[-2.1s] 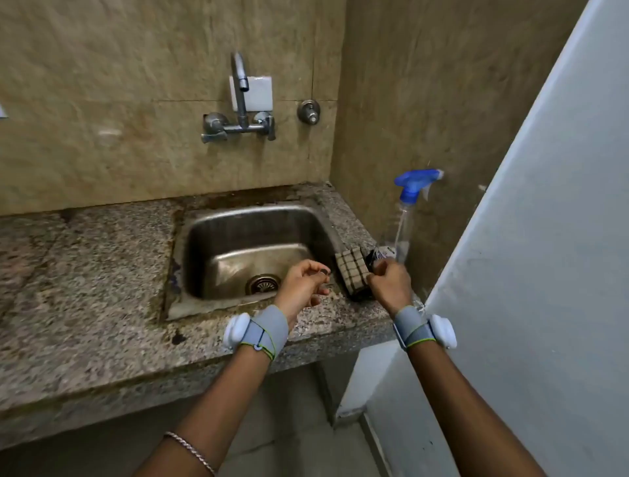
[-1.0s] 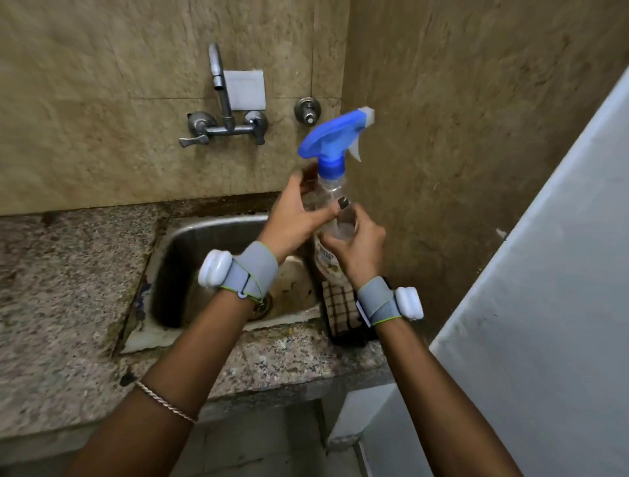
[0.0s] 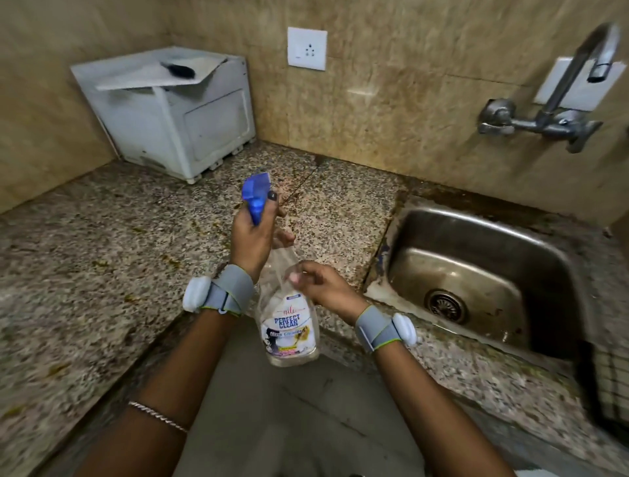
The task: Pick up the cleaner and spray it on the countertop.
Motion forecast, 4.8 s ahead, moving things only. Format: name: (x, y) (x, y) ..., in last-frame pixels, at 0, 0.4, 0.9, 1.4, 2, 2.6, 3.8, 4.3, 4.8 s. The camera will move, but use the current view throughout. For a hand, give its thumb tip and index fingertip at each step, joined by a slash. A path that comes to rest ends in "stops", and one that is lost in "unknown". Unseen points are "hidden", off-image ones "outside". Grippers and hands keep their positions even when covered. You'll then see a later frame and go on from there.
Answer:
clear spray bottle with blue trigger: (279, 285) (275, 331) (277, 350) (264, 339) (282, 302) (277, 273) (287, 237) (300, 222) (304, 210)
left hand: (271, 203)/(276, 204) (279, 264)/(283, 271) (279, 280)/(280, 293) (254, 262)/(256, 283) (290, 221)/(291, 246) (280, 191)/(281, 217) (299, 168)/(298, 187) (307, 154)/(307, 172) (327, 145)/(327, 164)
right hand: (293, 273)/(290, 279) (312, 282)/(329, 266) (313, 282)/(330, 263) (313, 282)/(330, 263) (324, 257)/(339, 245) (324, 255)/(339, 242) (337, 227)/(357, 220) stops

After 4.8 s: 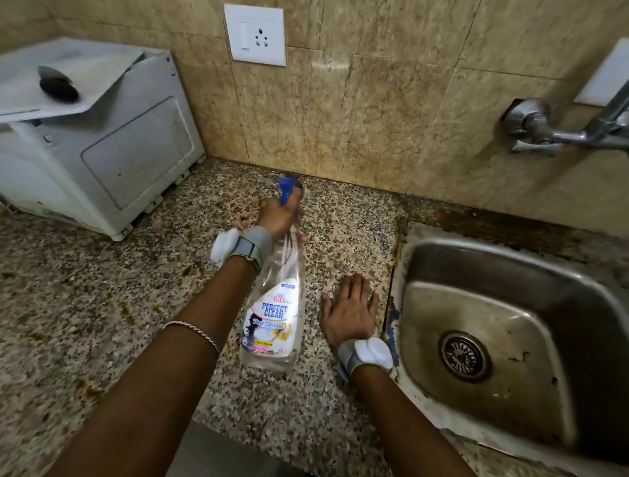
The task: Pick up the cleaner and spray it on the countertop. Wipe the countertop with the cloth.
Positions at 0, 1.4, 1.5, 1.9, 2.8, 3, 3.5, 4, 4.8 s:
clear spray bottle with blue trigger: (279, 283) (372, 299) stops
beige checked cloth: hidden outside outside outside outside outside (438, 465) (240, 441) (228, 365)
left hand: (301, 187)/(304, 215) (406, 271)/(370, 242) (402, 281)/(361, 250) (435, 375)/(433, 375) outside (619, 462)/outside (403, 408)/(438, 414) (224, 411)/(245, 400) (192, 363)/(197, 334)
right hand: (327, 293)/(350, 273) (413, 343)/(410, 328) (411, 351)/(407, 336) (455, 425)/(452, 401) outside outside (445, 445)/(465, 451) (270, 404)/(276, 403) (258, 358)/(264, 333)

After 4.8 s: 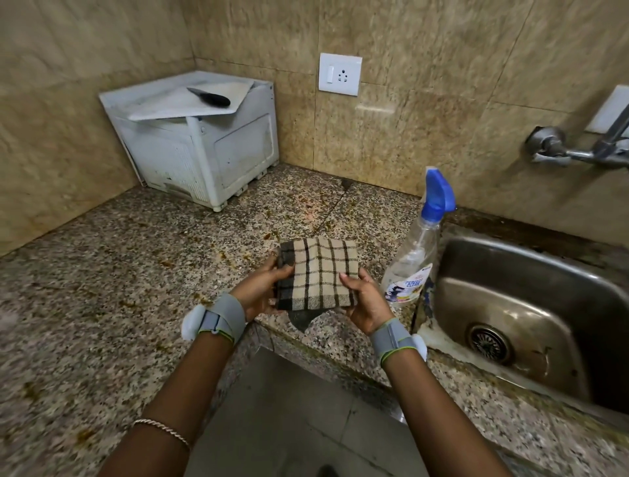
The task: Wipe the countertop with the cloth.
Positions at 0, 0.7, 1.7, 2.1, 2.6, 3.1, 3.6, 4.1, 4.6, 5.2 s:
beige checked cloth: (316, 275) (315, 303) (317, 293) (307, 285) (313, 276) (327, 268) (353, 251) (323, 254) (326, 242) (360, 231)
left hand: (295, 268)/(297, 254) (315, 292)/(308, 267) (328, 290)/(320, 269) (319, 281)/(308, 263) (327, 282)/(329, 260) (338, 280)/(348, 262) (366, 266)/(373, 250) (336, 267)/(342, 249) (341, 249)/(346, 233) (370, 246)/(379, 233)
right hand: (333, 279)/(337, 266) (346, 307)/(355, 295) (347, 320)/(359, 302) (338, 298)/(352, 283) (337, 295)/(353, 280) (336, 298)/(361, 285) (338, 305)/(364, 292) (346, 268)/(365, 261) (347, 265)/(371, 257) (348, 267)/(370, 262)

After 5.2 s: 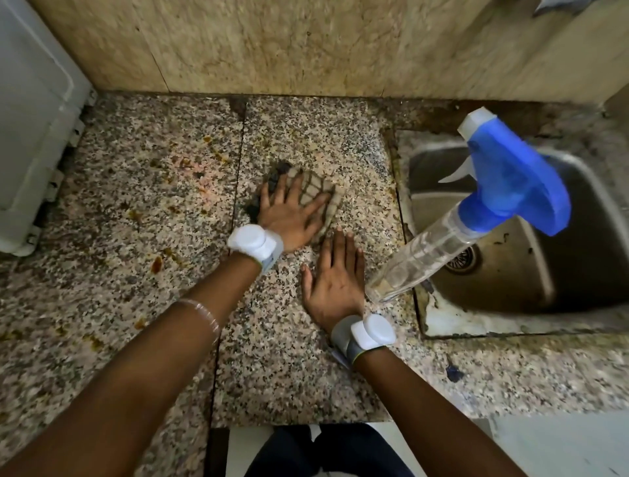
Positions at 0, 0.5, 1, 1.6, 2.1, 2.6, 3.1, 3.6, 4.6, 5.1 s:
clear spray bottle with blue trigger: (452, 232) (452, 232) (452, 232) (452, 232) (452, 232) (452, 232) (452, 232) (452, 232) (452, 232) (427, 270)
beige checked cloth: (300, 197) (285, 198) (278, 166) (292, 130) (311, 139) (349, 147) (289, 168) (287, 228) (351, 352) (347, 362)
left hand: (322, 215)/(325, 187) (314, 214)/(312, 186) (307, 171)/(303, 146) (320, 149)/(316, 126) (336, 154)/(332, 129) (361, 158)/(362, 135) (310, 186)/(311, 159) (318, 252)/(315, 218) (402, 311)/(355, 269) (455, 275)/(431, 252)
right hand: (307, 265)/(331, 239) (306, 264)/(330, 243) (299, 233)/(329, 209) (299, 230)/(331, 205) (299, 230)/(331, 204) (299, 232)/(331, 206) (299, 232)/(331, 207) (311, 332)/(334, 302) (432, 335)/(431, 297) (439, 316)/(456, 258)

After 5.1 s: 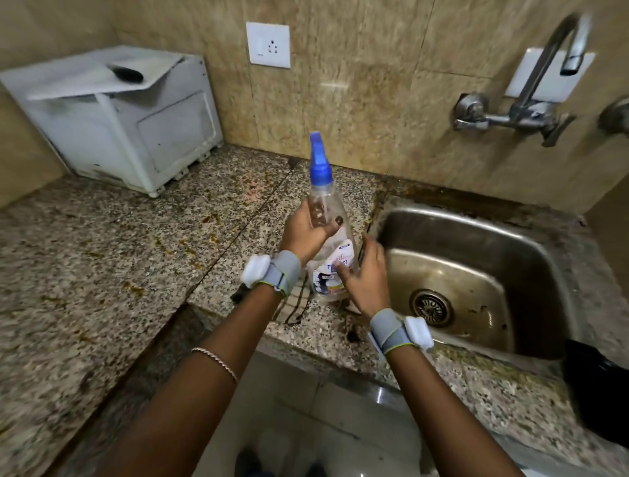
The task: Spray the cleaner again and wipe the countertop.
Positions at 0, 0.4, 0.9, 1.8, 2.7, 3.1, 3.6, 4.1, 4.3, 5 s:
clear spray bottle with blue trigger: (328, 226) (232, 288) (188, 354) (173, 324) (173, 302) (178, 278) (196, 248) (196, 239) (194, 233) (202, 211)
left hand: (337, 225)/(327, 210) (231, 222)/(216, 206) (182, 275)/(188, 288) (153, 258)/(159, 274) (178, 230)/(176, 247) (179, 207)/(182, 226) (209, 183)/(209, 203) (192, 176)/(194, 195) (182, 174)/(185, 188) (206, 154)/(207, 174)
right hand: (335, 264)/(359, 237) (239, 320)/(240, 300) (225, 303)/(238, 290) (208, 297)/(230, 287) (228, 256)/(243, 237) (231, 256)/(243, 237) (248, 240)/(259, 231) (254, 228)/(268, 216) stops

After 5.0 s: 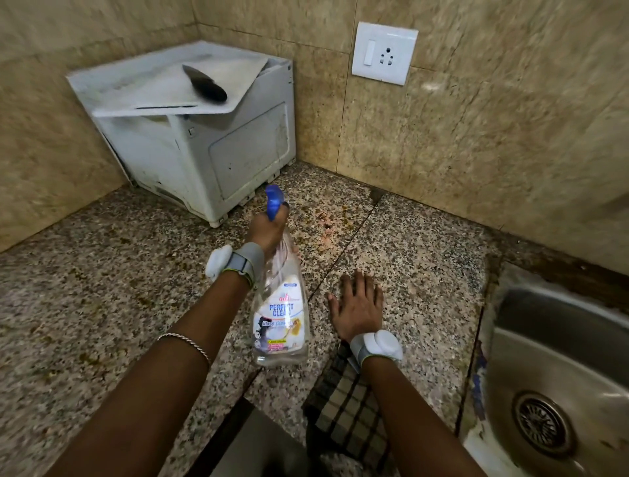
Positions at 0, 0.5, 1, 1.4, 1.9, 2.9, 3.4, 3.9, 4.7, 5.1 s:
clear spray bottle with blue trigger: (279, 283) (270, 267) (291, 272) (305, 268) (319, 259) (471, 264) stops
beige checked cloth: (346, 408) (346, 408) (346, 408) (346, 408) (346, 408) (346, 408) (354, 394) (281, 340) (259, 295) (259, 277)
left hand: (292, 203)/(288, 227) (268, 189)/(270, 212) (321, 196)/(314, 221) (336, 198)/(330, 220) (341, 182)/(338, 203) (394, 280)/(400, 276) (381, 410)/(384, 374) (302, 350)/(295, 319) (289, 308)/(281, 278) (291, 289)/(282, 262)
right hand: (331, 292)/(347, 271) (331, 291)/(348, 271) (331, 291)/(348, 271) (332, 294)/(345, 282) (346, 276)/(352, 272) (435, 299)/(463, 293) (397, 327)/(412, 317) (326, 307)/(343, 284) (319, 306)/(337, 283) (319, 306)/(337, 283)

